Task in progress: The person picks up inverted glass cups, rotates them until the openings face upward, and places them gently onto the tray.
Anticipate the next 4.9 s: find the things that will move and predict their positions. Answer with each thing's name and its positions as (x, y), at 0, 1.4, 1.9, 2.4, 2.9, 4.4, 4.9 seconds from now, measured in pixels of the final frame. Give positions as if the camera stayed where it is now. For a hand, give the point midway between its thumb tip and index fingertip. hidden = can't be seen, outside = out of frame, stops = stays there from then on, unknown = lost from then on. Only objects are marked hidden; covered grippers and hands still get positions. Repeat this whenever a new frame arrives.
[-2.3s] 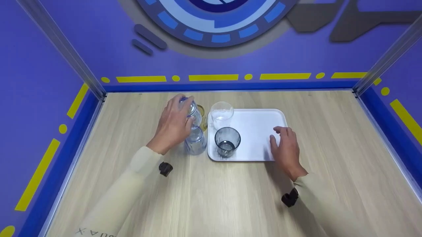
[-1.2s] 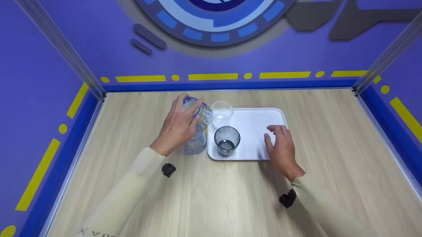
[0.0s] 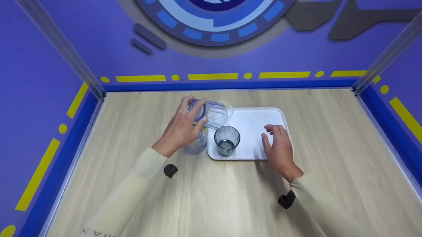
clear blue glass cup: (211, 114) (224, 122) (228, 127) (232, 132) (234, 135) (239, 137) (239, 135)
left hand: (210, 112) (220, 114) (223, 116) (225, 119) (228, 121) (233, 122) (232, 121)
right hand: (266, 134) (261, 133) (257, 134) (253, 135) (253, 135) (257, 138) (257, 137)

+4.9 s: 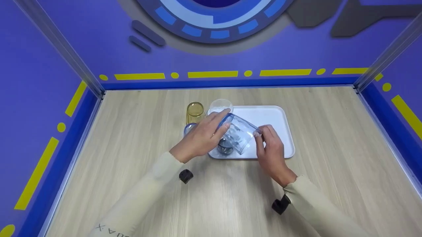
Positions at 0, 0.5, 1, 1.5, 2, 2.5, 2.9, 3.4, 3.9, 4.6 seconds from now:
clear blue glass cup: (239, 134) (242, 131) (246, 130) (247, 131) (250, 131) (250, 131) (249, 131) (249, 130) (250, 129) (249, 126)
left hand: (232, 120) (236, 122) (244, 130) (247, 133) (254, 135) (256, 136) (257, 136) (257, 134) (257, 132) (255, 128)
right hand: (257, 136) (261, 135) (265, 134) (265, 134) (267, 135) (266, 135) (266, 135) (265, 134) (273, 131) (280, 132)

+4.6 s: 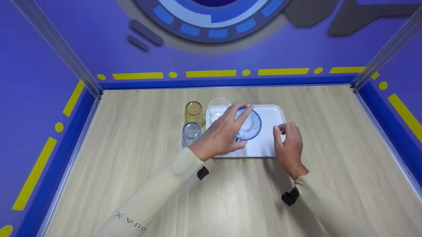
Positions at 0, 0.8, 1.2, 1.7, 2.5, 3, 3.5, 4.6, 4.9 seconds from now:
clear blue glass cup: (247, 124) (249, 120) (250, 119) (252, 114) (250, 104) (249, 102) (251, 102) (251, 104) (251, 105)
left hand: (253, 127) (256, 122) (258, 121) (259, 116) (257, 105) stops
right hand: (278, 131) (283, 132) (284, 132) (286, 132) (286, 135) (287, 136) (288, 138) stops

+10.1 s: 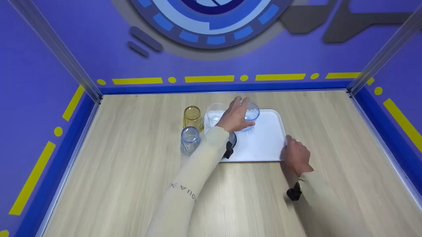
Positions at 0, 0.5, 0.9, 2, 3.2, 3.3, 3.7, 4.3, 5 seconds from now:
left hand: (253, 113) (253, 114) (253, 115) (253, 120) (247, 121) (246, 121) (244, 121) (242, 122) (236, 125)

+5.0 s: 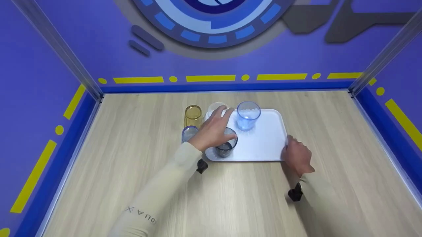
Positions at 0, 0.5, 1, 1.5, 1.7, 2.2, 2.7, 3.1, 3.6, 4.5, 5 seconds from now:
left hand: (237, 124) (235, 125) (231, 126) (228, 128) (225, 129) (220, 133) (216, 136) (210, 138) (206, 139) (202, 139) (202, 138)

